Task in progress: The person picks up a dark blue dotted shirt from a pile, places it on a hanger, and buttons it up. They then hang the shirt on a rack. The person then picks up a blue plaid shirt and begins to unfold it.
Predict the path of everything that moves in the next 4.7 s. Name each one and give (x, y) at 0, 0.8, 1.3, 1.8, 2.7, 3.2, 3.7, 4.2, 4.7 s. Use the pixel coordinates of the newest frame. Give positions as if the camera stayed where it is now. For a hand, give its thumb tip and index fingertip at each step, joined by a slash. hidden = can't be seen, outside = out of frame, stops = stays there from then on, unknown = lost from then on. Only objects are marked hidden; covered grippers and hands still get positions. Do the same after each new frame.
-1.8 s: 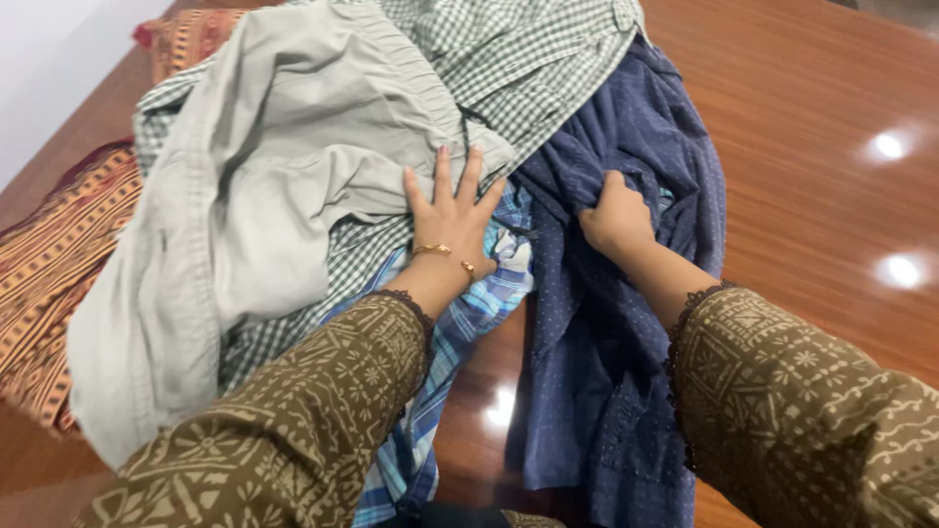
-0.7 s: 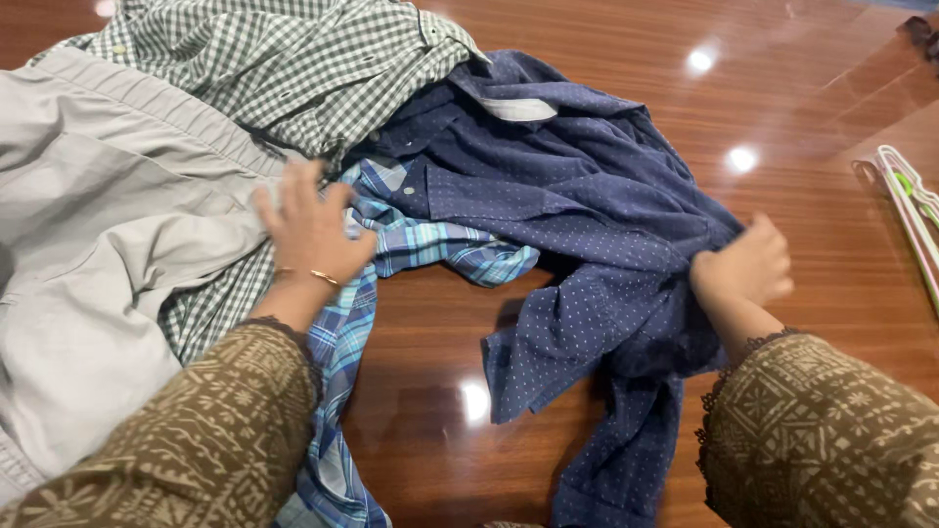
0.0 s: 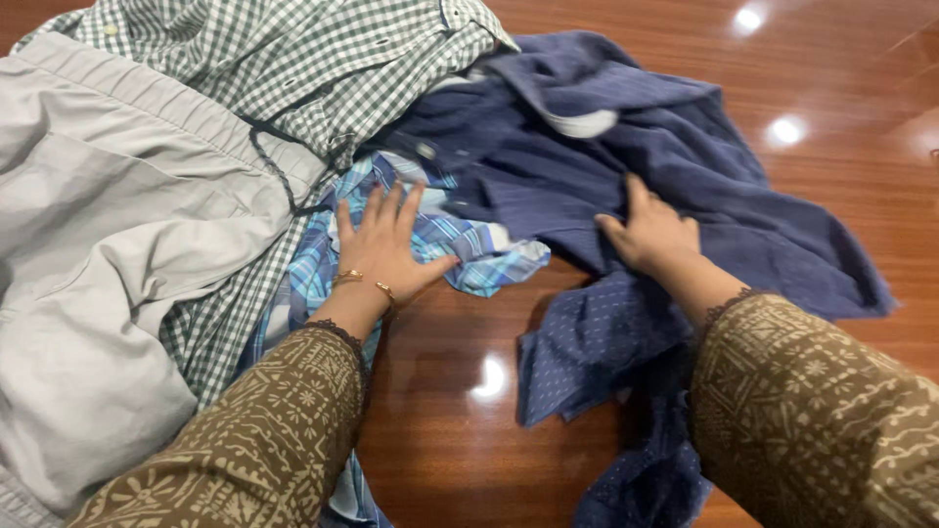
dark blue dotted shirt: (646, 220) (758, 271) (744, 274) (741, 327) (739, 372) (719, 398) (696, 419) outside outside
blue plaid shirt: (374, 249) (335, 211) (348, 381) stops
green checked shirt: (315, 81) (250, 63) (287, 84) stops
light grey trousers: (125, 227) (134, 201) (82, 470) stops
left hand: (455, 260)/(418, 183) (351, 186)/(299, 146) (515, 322)/(499, 260) (654, 375)/(610, 346) (650, 385)/(572, 319) (589, 455)/(564, 398) (557, 519)/(518, 473) outside outside
right hand: (601, 219)/(637, 175) (661, 269)/(708, 237) (640, 294)/(666, 243) (806, 330)/(855, 310) (725, 450)/(744, 452) (762, 362)/(817, 302) (713, 370)/(713, 358) (773, 457)/(774, 444) outside

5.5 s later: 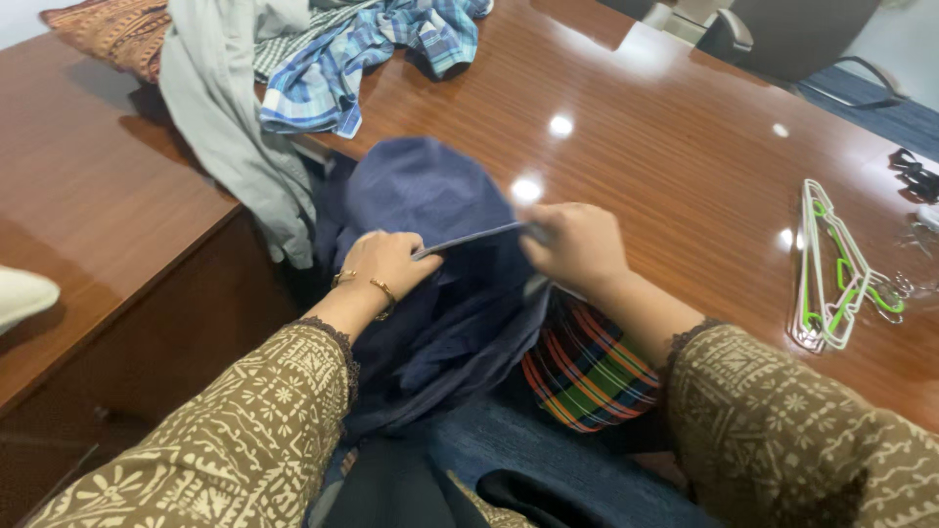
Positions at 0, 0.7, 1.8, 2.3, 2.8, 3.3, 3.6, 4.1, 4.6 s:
dark blue dotted shirt: (433, 279) (473, 332) (531, 245) (564, 159) (600, 90) (561, 137) (568, 138) (569, 133) (580, 128)
left hand: (436, 261)/(417, 260) (390, 176)/(361, 184) (539, 144)/(522, 63) (551, 56)/(548, 60) outside/(610, 1) (558, 39)/(538, 19) (537, 80)/(512, 55) (507, 74)/(492, 60) (573, 72)/(582, 50)
right hand: (524, 236)/(528, 222) (575, 240)/(568, 226) (618, 85)/(602, 84) outside outside (673, 21)/(696, 35) (634, 119)/(667, 121) (668, 107)/(682, 104) (652, 86)/(660, 72)

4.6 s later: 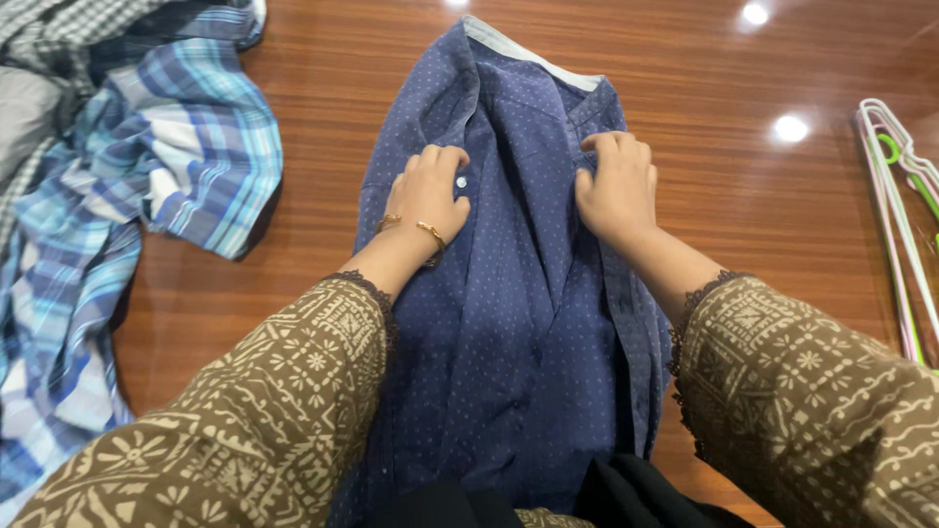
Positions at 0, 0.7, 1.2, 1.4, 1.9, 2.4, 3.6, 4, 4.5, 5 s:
dark blue dotted shirt: (506, 279) (516, 233) (508, 238) (502, 246) (509, 263) (522, 276) (522, 247) (537, 254) (550, 253) (542, 255)
white hanger: (907, 213) (907, 213) (907, 213) (907, 213) (907, 213) (907, 213) (893, 231) (906, 218) (905, 226) outside
left hand: (461, 198)/(461, 161) (474, 140)/(472, 144) (458, 167)/(456, 171) (463, 141)/(460, 143) (363, 120)/(375, 131) (414, 131)/(387, 132) (699, 242)/(687, 226) (707, 239)/(693, 223) (703, 242)/(689, 226) (685, 235)/(670, 220)
right hand: (583, 173)/(588, 146) (578, 116)/(587, 102) (624, 122)/(621, 115) (644, 82)/(648, 81) (596, 252)/(594, 232) (679, 249)/(685, 226) (921, 311)/(910, 313) outside (931, 298)/(929, 314) outside

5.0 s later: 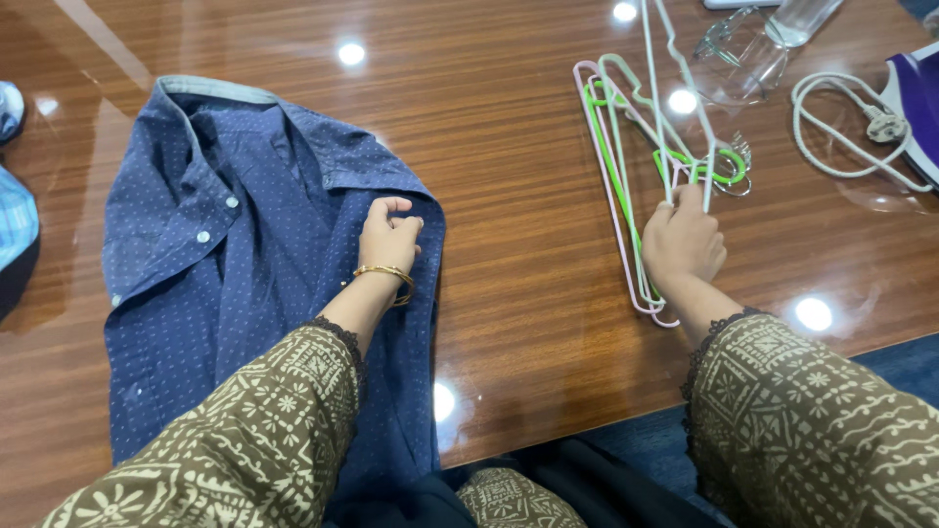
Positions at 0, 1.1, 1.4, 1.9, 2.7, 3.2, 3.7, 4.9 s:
dark blue dotted shirt: (271, 271) (262, 329) (287, 329) (291, 321) (253, 336) (245, 349) (245, 343) (165, 369)
white hanger: (681, 110) (275, 211) (314, 209) (344, 202) (299, 199) (292, 200) (286, 175) (195, 174)
left hand: (418, 219)/(408, 208) (168, 281)/(124, 245) (136, 276)/(151, 265) (42, 253)/(60, 260) (46, 177)/(67, 182) (135, 203)/(169, 222) (102, 342)/(60, 333) (27, 238)/outside
right hand: (666, 204)/(675, 200) (351, 258)/(374, 239) (398, 250)/(417, 251) (408, 211)/(432, 230) (363, 204)/(389, 220) (321, 202)/(346, 235) (328, 202)/(350, 221) (242, 192)/(280, 211)

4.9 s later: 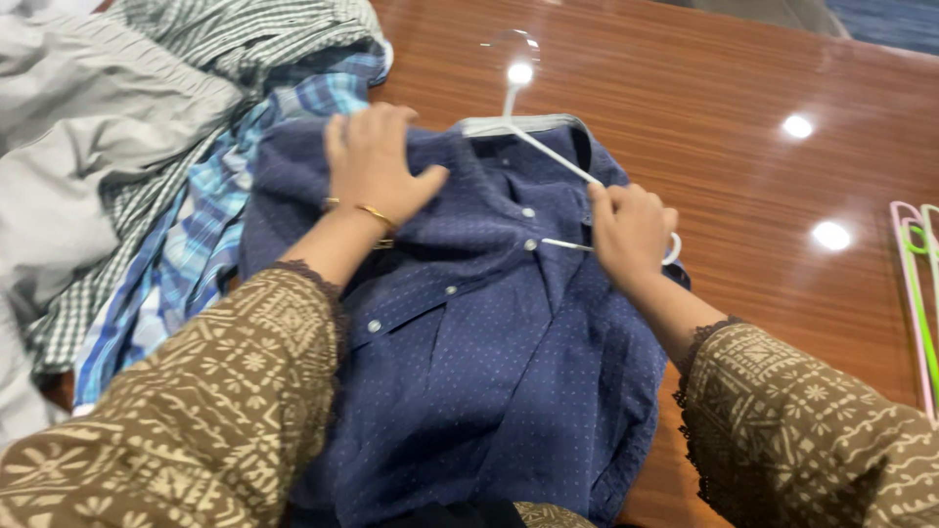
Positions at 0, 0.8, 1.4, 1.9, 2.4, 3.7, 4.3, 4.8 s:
dark blue dotted shirt: (469, 308) (481, 321) (488, 320) (474, 310) (480, 307) (475, 292) (483, 312) (488, 302)
white hanger: (536, 161) (477, 174) (479, 184) (533, 190) (489, 166) (488, 151) (501, 144) (483, 175)
left hand: (439, 171)/(408, 117) (431, 170)/(413, 185) (442, 167)/(408, 198) (500, 168)/(467, 177) (463, 151)/(449, 150) (452, 134)/(440, 130) (475, 139)/(467, 135) (428, 186)/(429, 160)
right hand: (593, 186)/(600, 211) (627, 265)/(661, 229) (789, 172)/(787, 181) (667, 127)/(659, 132) (543, 260)/(548, 270) (683, 89)/(665, 88) (595, 156)/(609, 150) (580, 198)/(585, 195)

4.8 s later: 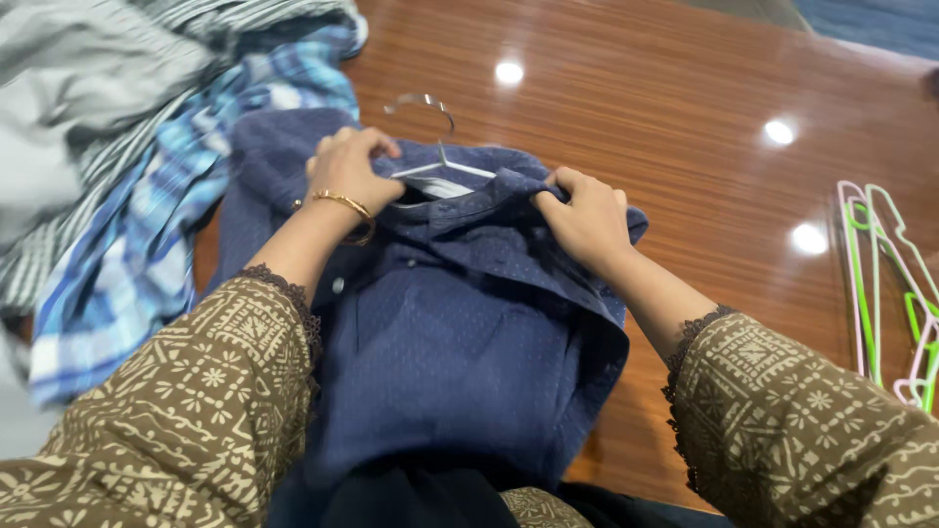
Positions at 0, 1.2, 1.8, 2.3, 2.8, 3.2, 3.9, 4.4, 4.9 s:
dark blue dotted shirt: (448, 301) (330, 489) outside outside outside outside outside outside outside
white hanger: (443, 173) (69, 388) outside outside outside outside outside outside outside
left hand: (389, 183)/(389, 156) outside outside outside outside outside outside outside outside
right hand: (538, 197)/(545, 195) (295, 246)/(319, 261) outside outside outside/(38, 480) (60, 405)/(115, 374) (210, 444)/(183, 417) (157, 374)/(148, 336) outside

